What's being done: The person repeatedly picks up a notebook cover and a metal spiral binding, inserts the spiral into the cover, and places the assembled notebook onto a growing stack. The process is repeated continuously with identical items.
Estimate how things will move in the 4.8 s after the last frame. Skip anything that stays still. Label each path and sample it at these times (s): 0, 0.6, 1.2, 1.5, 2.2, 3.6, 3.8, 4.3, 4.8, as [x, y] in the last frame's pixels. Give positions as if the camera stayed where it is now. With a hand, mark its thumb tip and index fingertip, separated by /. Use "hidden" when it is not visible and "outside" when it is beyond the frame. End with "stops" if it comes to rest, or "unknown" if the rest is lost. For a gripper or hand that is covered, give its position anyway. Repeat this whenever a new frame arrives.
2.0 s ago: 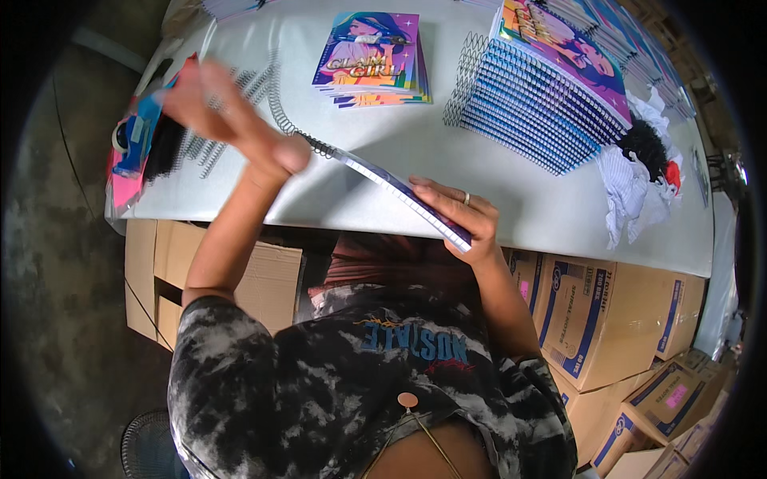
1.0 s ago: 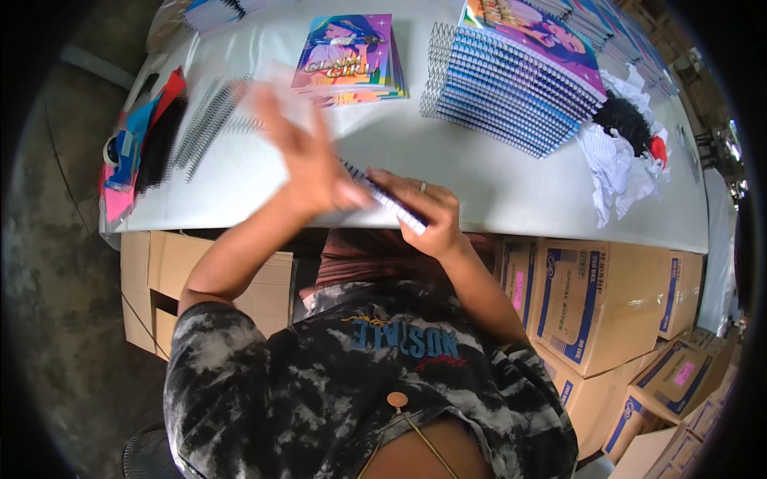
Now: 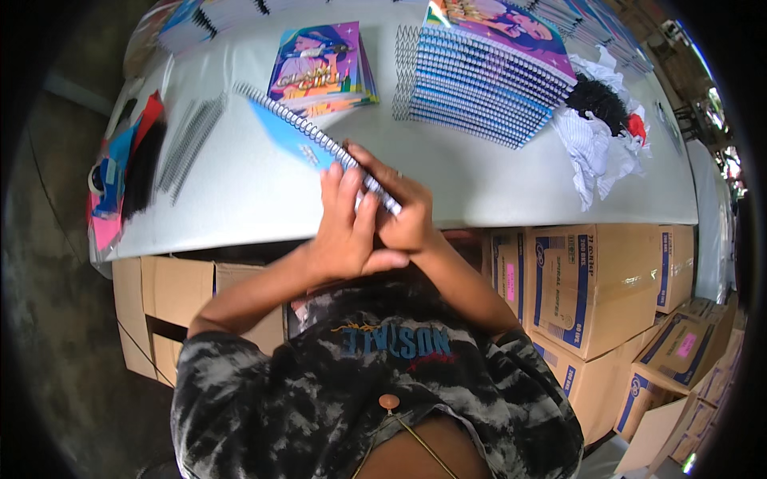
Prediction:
Glam Girl notebook: [314, 146] [368, 191] outside [514, 25] [507, 28] stops
metal spiral coil: [316, 134] [367, 132] [524, 26] [503, 49] [496, 45] stops
Glam Girl notebook: [315, 60] [315, 60] [315, 60] [315, 60] [316, 61] [360, 149] [361, 148] [363, 142] [366, 142]
metal spiral coil: hidden hidden hidden hidden hidden hidden [200, 133] [274, 111] [257, 112]
left hand: [403, 263]/[366, 167] [342, 143]/[346, 129] outside [435, 6]/[425, 16] [283, 107]/[291, 91] [215, 128]/[206, 127] [207, 124]/[201, 125] [275, 114]/[279, 137] [281, 111]/[282, 103]
right hand: [352, 212]/[350, 163] [371, 155]/[380, 135] [598, 48]/[622, 58] [567, 73]/[578, 67] [494, 145]/[524, 118] [414, 162]/[409, 137] stops

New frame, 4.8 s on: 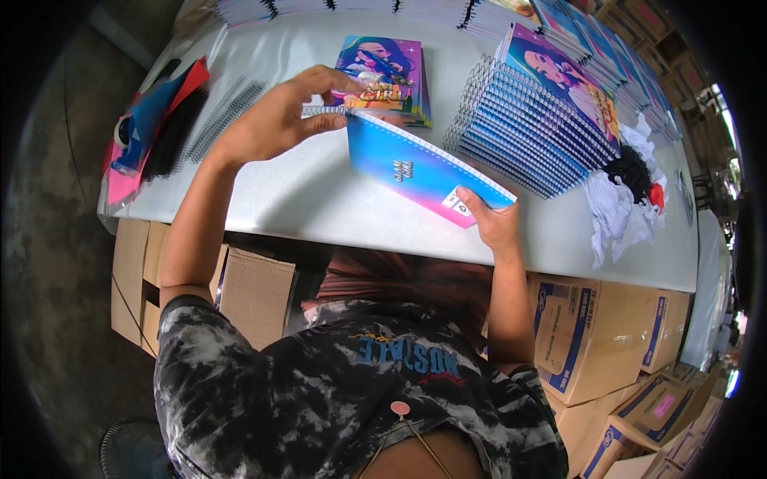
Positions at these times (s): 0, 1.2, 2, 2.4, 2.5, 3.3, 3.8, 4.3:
Glam Girl notebook: [421, 168] [418, 212] [396, 177] [387, 168] [404, 219] [384, 223] [506, 162] [581, 84]
metal spiral coil: [319, 110] [322, 146] [352, 142] [347, 159] [350, 158] [377, 157] [542, 155] [559, 99]
left hand: [344, 116]/[345, 108] [336, 210]/[285, 115] [399, 271]/[402, 188] [394, 277]/[407, 218] [400, 267]/[407, 207] [352, 165]/[360, 151] [426, 121]/[419, 76] [513, 39]/[494, 38]
right hand: [460, 190]/[458, 170] [427, 226]/[424, 201] [418, 214]/[416, 185] [398, 222]/[402, 186] [392, 223]/[395, 186] [381, 175]/[391, 166] [565, 154]/[591, 142] [623, 127]/[622, 119]

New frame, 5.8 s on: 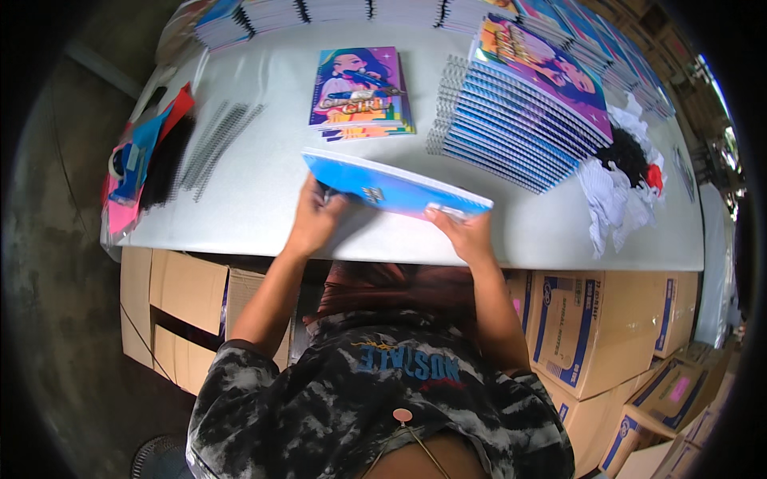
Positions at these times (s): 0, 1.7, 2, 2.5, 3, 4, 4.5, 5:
Glam Girl notebook: [393, 189] [400, 177] [401, 180] [400, 188] [400, 183] [385, 233] [387, 212] [363, 180]
metal spiral coil: hidden [255, 196] [255, 175] [255, 175] [321, 129] [324, 182] [339, 164] [333, 144]
left hand: [341, 198]/[339, 163] [313, 115]/[305, 158] [319, 124]/[314, 135] [315, 126]/[316, 139] [341, 141]/[329, 73] [366, 232]/[312, 142] [387, 240]/[345, 128] [393, 288]/[392, 205]
right hand: [434, 210]/[434, 200] [445, 192]/[439, 170] [443, 193]/[439, 171] [440, 200]/[438, 182] [439, 202]/[433, 179] [407, 243]/[403, 219] [425, 223]/[409, 201] [400, 217]/[399, 183]

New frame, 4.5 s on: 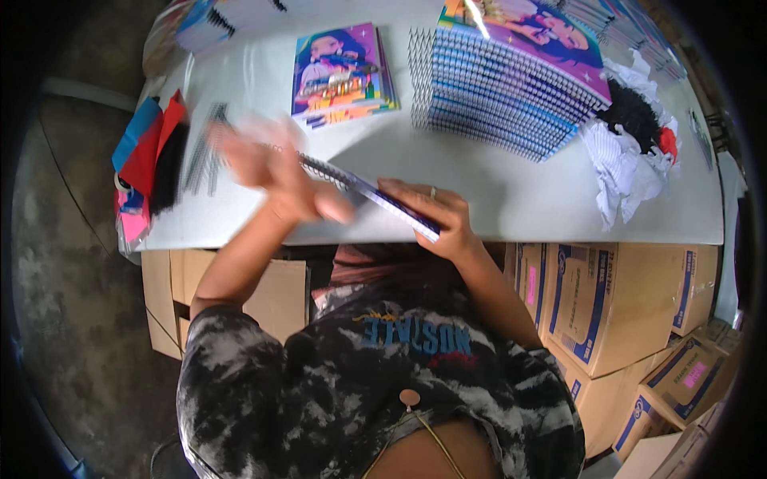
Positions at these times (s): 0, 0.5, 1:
Glam Girl notebook: [372, 195] [343, 166] [376, 215]
metal spiral coil: [306, 160] [306, 138] [251, 131]
left hand: [368, 225]/[303, 127] [384, 269]/[370, 190] [377, 233]/[372, 157]
right hand: [409, 203]/[387, 184] [384, 199]/[374, 167] [371, 208]/[362, 173]

